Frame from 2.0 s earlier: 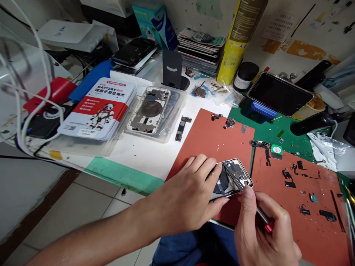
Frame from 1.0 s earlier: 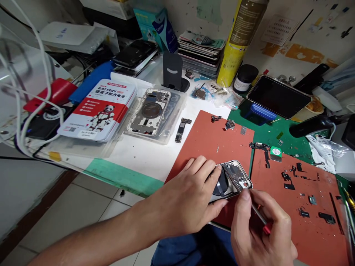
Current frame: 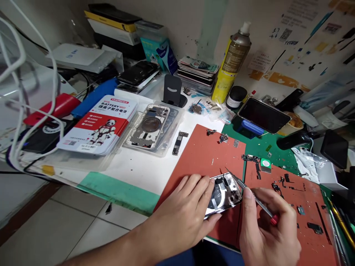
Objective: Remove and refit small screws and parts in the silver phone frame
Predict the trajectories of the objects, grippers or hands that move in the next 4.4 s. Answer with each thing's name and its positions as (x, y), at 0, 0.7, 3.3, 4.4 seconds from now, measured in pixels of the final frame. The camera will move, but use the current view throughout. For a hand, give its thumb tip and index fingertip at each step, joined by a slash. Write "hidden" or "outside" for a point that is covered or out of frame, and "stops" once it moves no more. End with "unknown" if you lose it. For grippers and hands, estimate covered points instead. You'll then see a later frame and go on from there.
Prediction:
silver screwdriver with red cap: (252, 197) (252, 185) (241, 220) (234, 215)
left hand: (220, 212)/(216, 184) (197, 197)/(206, 188) (205, 219)/(210, 191) (209, 217)/(209, 189)
right hand: (247, 189)/(259, 191) (249, 181)/(258, 183) (238, 216)/(249, 220) (226, 213)/(240, 212)

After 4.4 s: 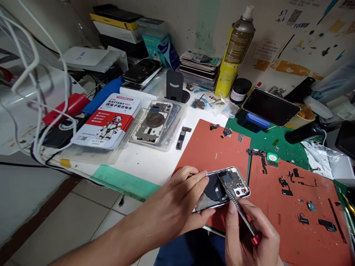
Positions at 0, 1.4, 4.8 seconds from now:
silver screwdriver with red cap: (237, 208) (236, 207) (250, 203)
left hand: (212, 209)/(211, 182) (213, 210)/(210, 185) (215, 200)/(225, 178)
right hand: (229, 206)/(243, 205) (229, 199)/(240, 200) (247, 200)/(253, 203)

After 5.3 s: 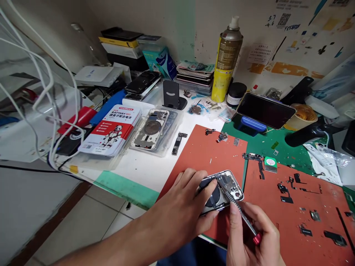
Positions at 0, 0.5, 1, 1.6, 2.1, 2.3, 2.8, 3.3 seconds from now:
right hand: (235, 205)/(244, 207) (228, 203)/(234, 206) (230, 204)/(234, 208) (233, 205)/(234, 207) (231, 202)/(234, 206) (233, 201)/(236, 203) (233, 202)/(238, 201) (233, 199)/(239, 201)

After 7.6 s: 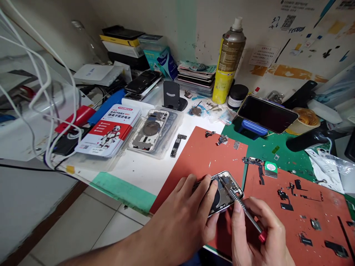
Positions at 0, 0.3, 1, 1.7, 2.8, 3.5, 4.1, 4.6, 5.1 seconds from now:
right hand: (241, 203)/(248, 202) (235, 206)/(236, 204) (237, 199)/(241, 200) (236, 199)/(241, 201) (248, 200)/(255, 201) (243, 199)/(245, 204) (243, 194)/(246, 198) (240, 194)/(246, 195) (242, 193)/(247, 195)

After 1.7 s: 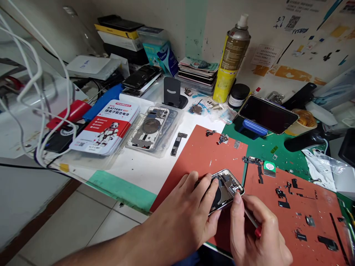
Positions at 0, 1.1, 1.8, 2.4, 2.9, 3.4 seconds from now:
silver screwdriver with red cap: (240, 204) (248, 203) (247, 204) (245, 202) stops
right hand: (238, 198)/(242, 200) (249, 199)/(256, 200) (244, 198)/(247, 204) (245, 193)/(247, 197) (241, 194)/(248, 195) (244, 192)/(248, 194)

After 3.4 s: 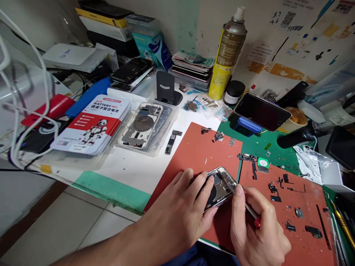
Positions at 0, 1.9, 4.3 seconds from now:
silver phone frame: (216, 189) (213, 191) outside
silver screwdriver with red cap: (240, 197) (264, 226) (270, 230)
left hand: (213, 204)/(215, 180) (210, 205)/(217, 181) outside
right hand: (239, 189)/(243, 191) (262, 225)/(266, 228) outside

